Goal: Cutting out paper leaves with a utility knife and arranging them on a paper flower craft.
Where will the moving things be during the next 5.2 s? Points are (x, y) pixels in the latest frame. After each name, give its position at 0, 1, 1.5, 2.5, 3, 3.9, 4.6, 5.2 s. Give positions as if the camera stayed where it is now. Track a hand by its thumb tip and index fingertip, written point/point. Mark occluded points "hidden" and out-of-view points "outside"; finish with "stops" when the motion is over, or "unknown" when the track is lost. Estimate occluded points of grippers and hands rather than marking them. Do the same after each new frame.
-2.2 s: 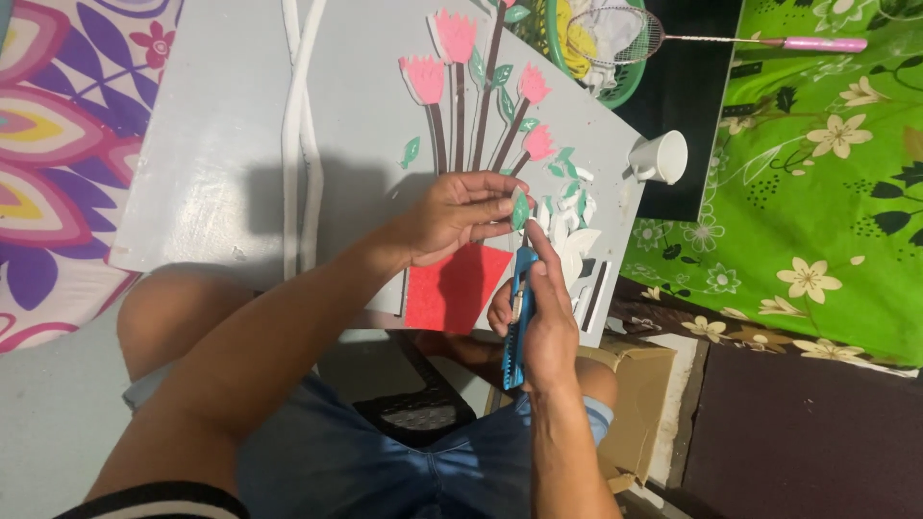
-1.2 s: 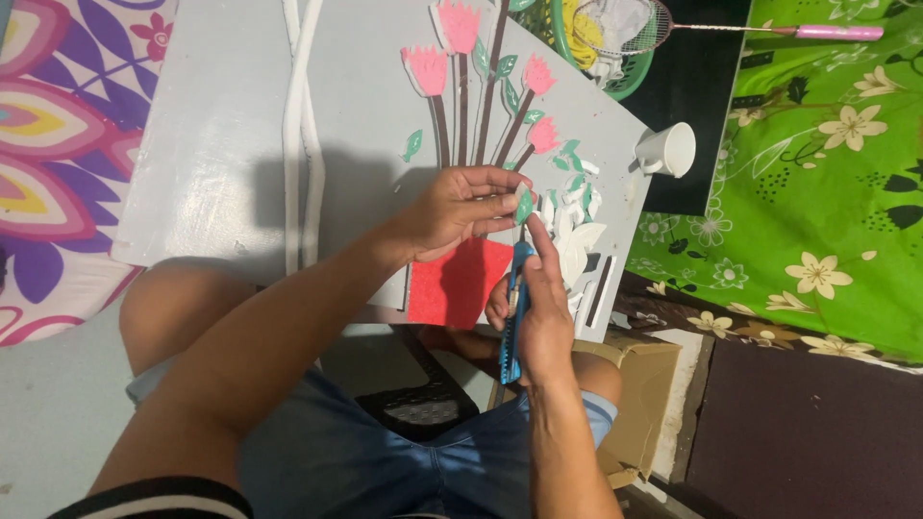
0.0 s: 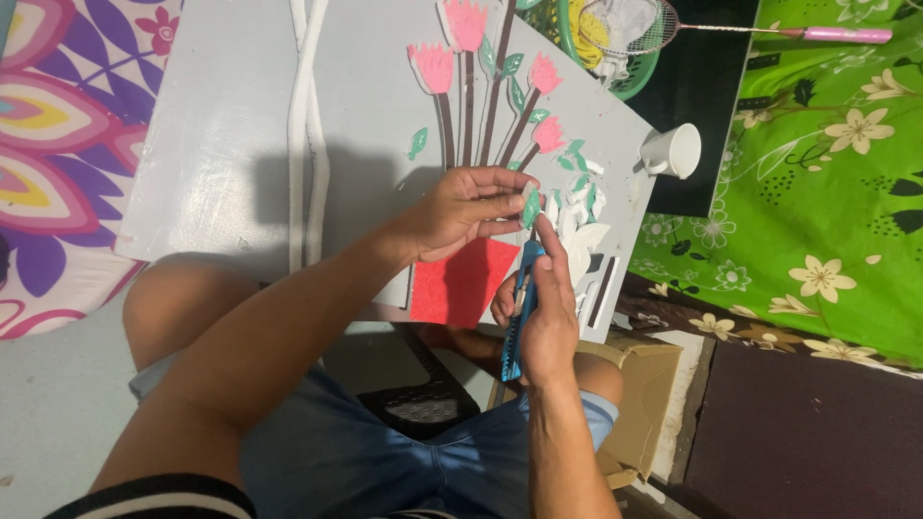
blue utility knife: (522, 303) (518, 302) (521, 307) (536, 314) stops

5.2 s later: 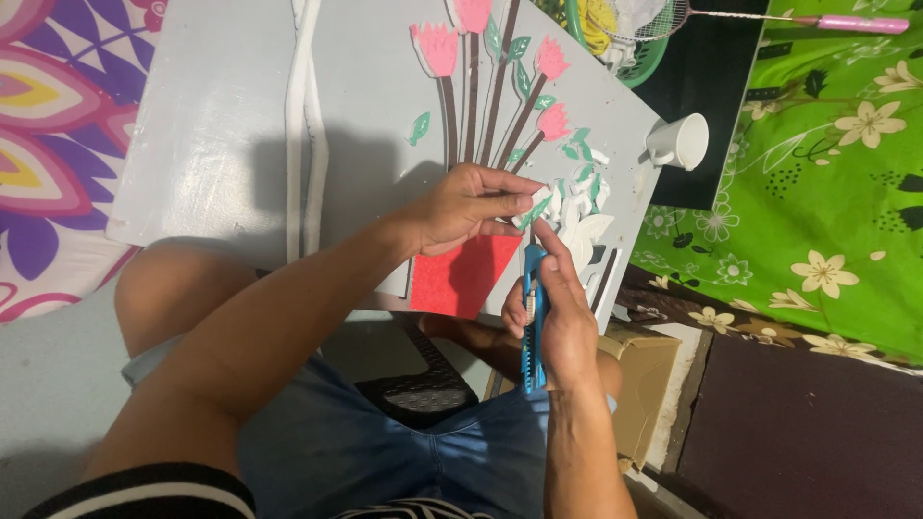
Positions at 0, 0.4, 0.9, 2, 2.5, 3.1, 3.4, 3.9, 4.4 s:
blue utility knife: (534, 308) (530, 311) (534, 315) (533, 308) (531, 309) (544, 315) (543, 305) (552, 290) (576, 304)
green paper leaf: (534, 208) (532, 208) (534, 210) (534, 210) (532, 210) (532, 202) (529, 200) (512, 194) (465, 141)
left hand: (529, 201)/(543, 185) (526, 201)/(541, 186) (528, 201)/(545, 186) (528, 202)/(544, 187) (528, 202)/(541, 185) (524, 195)/(542, 180) (521, 189)/(543, 175) (507, 188)/(525, 160) (470, 135)/(471, 110)
right hand: (555, 262)/(535, 218) (547, 265)/(534, 219) (553, 271)/(534, 224) (551, 263)/(538, 221) (542, 263)/(534, 221) (565, 273)/(550, 227) (567, 264)/(555, 222) (540, 262)/(552, 231) (567, 285)/(576, 266)

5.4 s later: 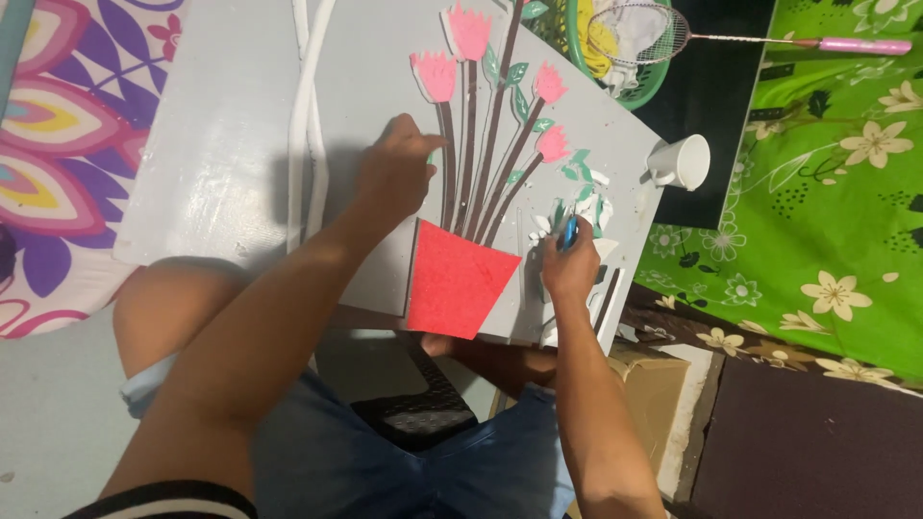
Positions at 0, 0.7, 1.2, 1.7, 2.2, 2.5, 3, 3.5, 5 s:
blue utility knife: (568, 235) (556, 287) (542, 281) (572, 288) (590, 235) (568, 213) (573, 216) (527, 232) (514, 264)
green paper leaf: hidden (547, 256) (530, 249) (519, 209) (413, 129) (417, 128) (405, 141) stops
green paper leaf: (557, 212) (557, 212) (557, 212) (557, 212) (557, 212) (555, 208) (561, 207) (509, 219) (523, 200)
left hand: (428, 171)/(435, 151) (506, 236)/(516, 234) (521, 251)/(527, 236) (511, 211)/(526, 185) (398, 128)/(410, 115) (399, 134)/(407, 127) (495, 186)/(497, 188) (509, 215)/(511, 214) (502, 192)/(525, 171)
right hand: (552, 240)/(578, 219) (533, 274)/(556, 254) (513, 270)/(534, 241) (548, 269)/(572, 240) (571, 233)/(592, 213) (553, 219)/(576, 198) (543, 220)/(573, 179) (508, 231)/(517, 193) (521, 263)/(529, 224)

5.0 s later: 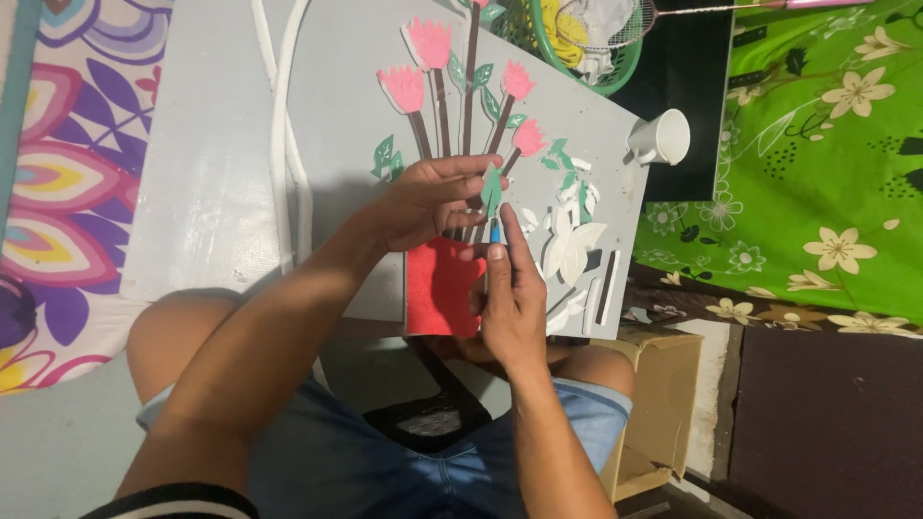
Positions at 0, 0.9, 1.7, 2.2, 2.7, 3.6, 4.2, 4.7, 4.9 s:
blue utility knife: (495, 252) (495, 259) (497, 284) (497, 291) (499, 299) (503, 316) (507, 306) stops
green paper leaf: (492, 189) (480, 199) (475, 207) (469, 210) (466, 213) (472, 211) (471, 218) stops
left hand: (476, 185)/(497, 162) (481, 189)/(502, 168) (482, 197)/(500, 174) (485, 199)/(503, 174) (486, 200)/(502, 177) (482, 197)/(501, 177) (485, 207)/(504, 187) stops
right hand: (500, 250)/(506, 212) (501, 252)/(503, 211) (504, 253)/(505, 215) (501, 257)/(500, 220) (502, 265)/(499, 219) (508, 279)/(501, 223) (517, 266)/(510, 211) stops

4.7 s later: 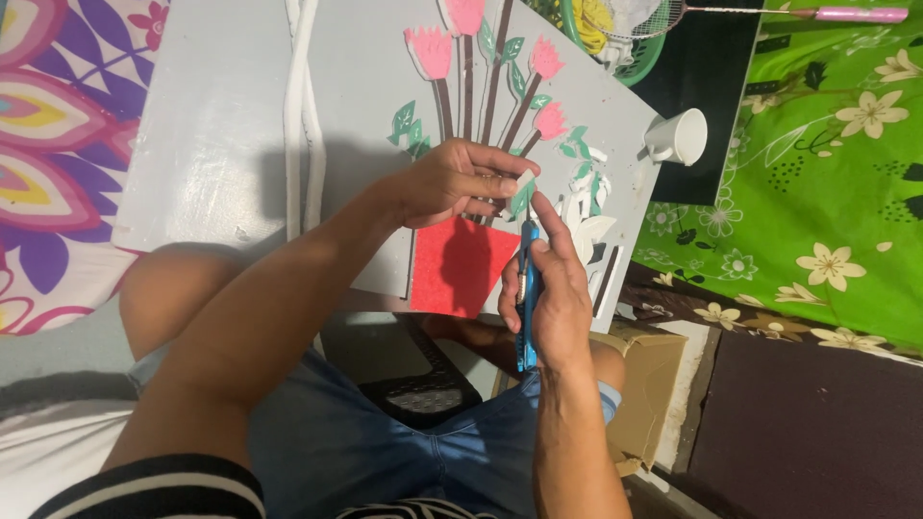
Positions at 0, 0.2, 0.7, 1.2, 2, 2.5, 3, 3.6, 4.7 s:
right hand: (542, 247)/(539, 195) (538, 248)/(539, 195) (530, 261)/(526, 205) (541, 248)/(547, 196) (529, 240)/(539, 190) (529, 254)/(534, 204) (530, 246)/(543, 196) (529, 250)/(538, 200) (532, 254)/(543, 201)

